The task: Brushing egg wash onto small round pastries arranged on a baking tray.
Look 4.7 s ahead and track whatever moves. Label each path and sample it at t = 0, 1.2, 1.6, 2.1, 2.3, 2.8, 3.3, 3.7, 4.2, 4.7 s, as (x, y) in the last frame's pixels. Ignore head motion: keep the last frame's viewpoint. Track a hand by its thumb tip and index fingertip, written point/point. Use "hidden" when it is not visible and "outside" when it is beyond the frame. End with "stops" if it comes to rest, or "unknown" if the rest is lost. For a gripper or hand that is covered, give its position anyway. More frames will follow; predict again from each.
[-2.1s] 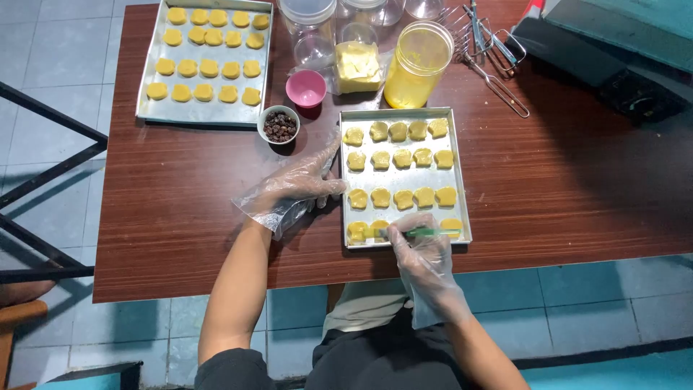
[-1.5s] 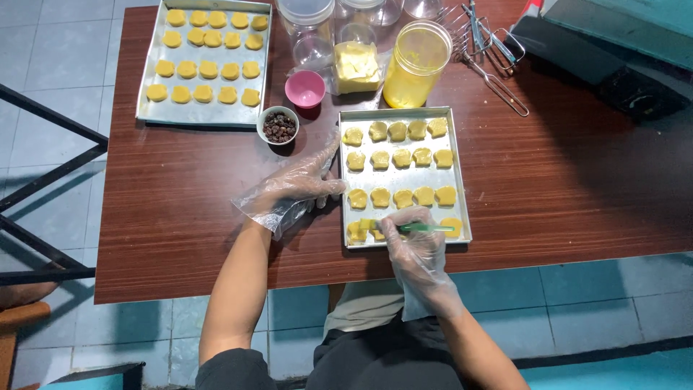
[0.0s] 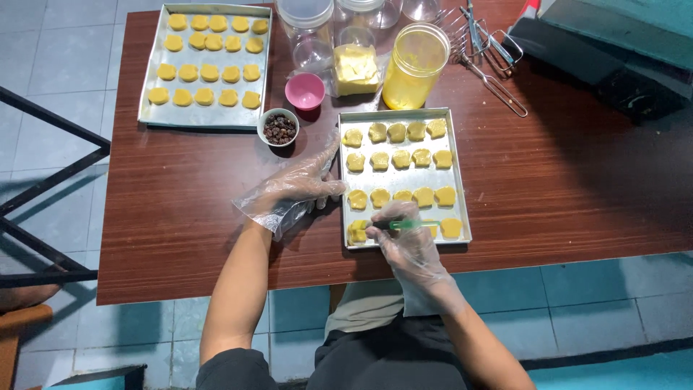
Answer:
green-handled pastry brush: (396, 225) (397, 235) (393, 239) (402, 220) (399, 224) (395, 238) (395, 246) (392, 247) (408, 226) (404, 256)
right hand: (369, 224)/(380, 214) (370, 233)/(382, 234) (366, 235)/(380, 235) (375, 221)/(391, 215) (365, 221)/(382, 215) (368, 239)/(380, 235) (370, 247)/(380, 245) (363, 249)/(371, 249) (379, 220)/(394, 222) (376, 255)/(374, 253)

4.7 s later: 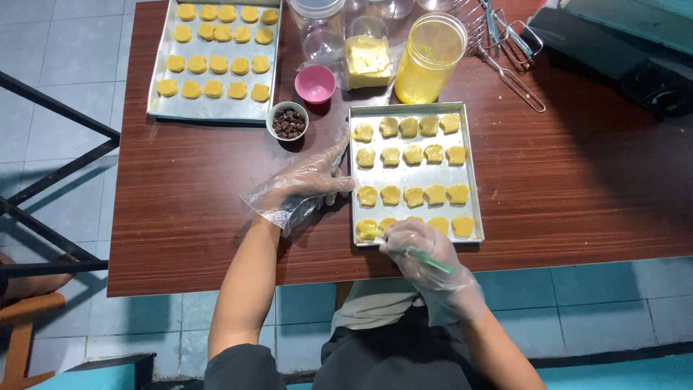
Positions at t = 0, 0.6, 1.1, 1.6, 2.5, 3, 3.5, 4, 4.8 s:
green-handled pastry brush: (415, 253) (413, 243) (411, 228) (407, 230) (401, 242) (409, 227) stops
right hand: (385, 252)/(384, 249) (384, 234)/(388, 238) (385, 221)/(394, 218) (382, 224)/(389, 225) (378, 236)/(377, 239) (382, 227)/(390, 226) stops

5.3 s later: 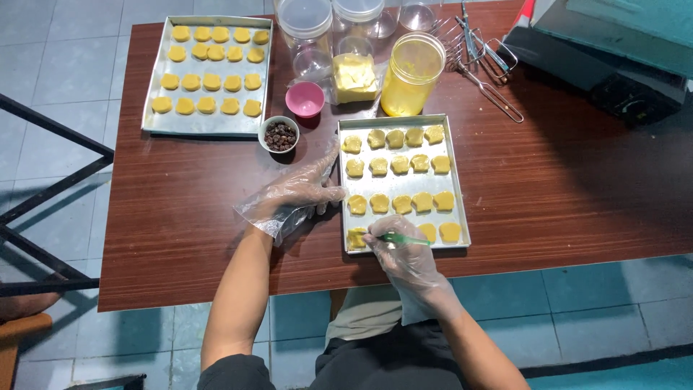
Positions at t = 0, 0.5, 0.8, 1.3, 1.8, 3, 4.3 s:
green-handled pastry brush: (391, 237) (395, 239) (403, 230) (400, 233) (391, 242) (409, 236) (391, 241)
right hand: (366, 235)/(374, 235) (370, 234)/(381, 235) (373, 228)/(387, 227) (369, 235)/(387, 229) (366, 244)/(378, 238) (382, 236)/(396, 231) (366, 235)/(377, 239)

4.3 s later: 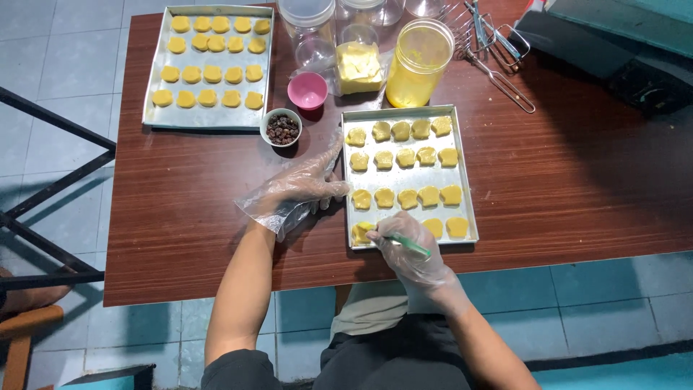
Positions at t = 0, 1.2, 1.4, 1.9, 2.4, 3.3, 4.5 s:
green-handled pastry brush: (395, 237) (405, 226) (391, 248) (406, 217) (394, 240) (392, 249) (413, 223)
right hand: (370, 231)/(381, 235) (373, 222)/(387, 219) (362, 244)/(375, 248) (383, 215)/(401, 212) (366, 244)/(379, 236) (362, 251)/(375, 247) (382, 220)/(394, 217)

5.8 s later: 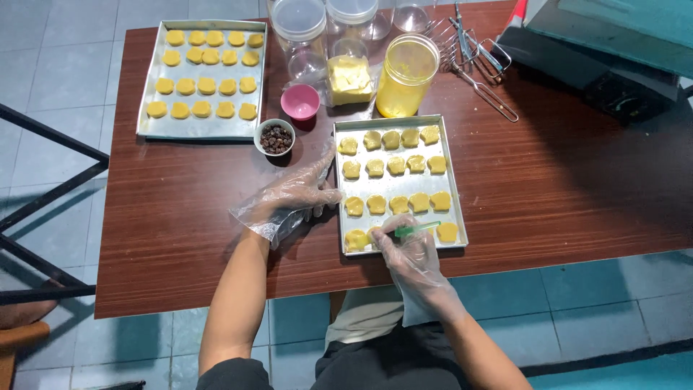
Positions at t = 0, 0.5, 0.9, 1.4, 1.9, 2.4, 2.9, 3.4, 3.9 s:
green-handled pastry brush: (401, 232) (388, 265) (403, 223) (390, 258) (397, 225) (373, 269) (394, 223) (389, 257) (405, 225)
right hand: (372, 230)/(382, 230) (365, 263)/(365, 262) (370, 222)/(385, 222) (370, 254)/(368, 256) (366, 231)/(374, 228) (354, 261)/(355, 263) (369, 227)/(376, 223) (366, 257)/(366, 253) (377, 223)/(384, 227)

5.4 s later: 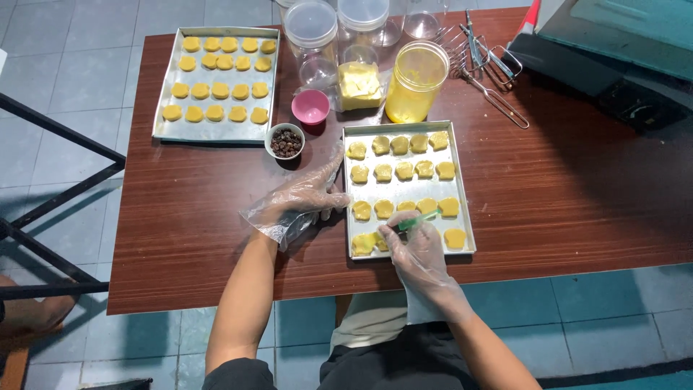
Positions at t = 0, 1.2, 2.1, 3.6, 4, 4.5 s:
green-handled pastry brush: (403, 226) (394, 262) (403, 252) (388, 269) (398, 223) (389, 270)
right hand: (382, 228)/(391, 226) (368, 259)/(370, 264) (377, 254)/(378, 257) (371, 269)/(368, 268) (378, 226)/(385, 222) (376, 265)/(368, 266)

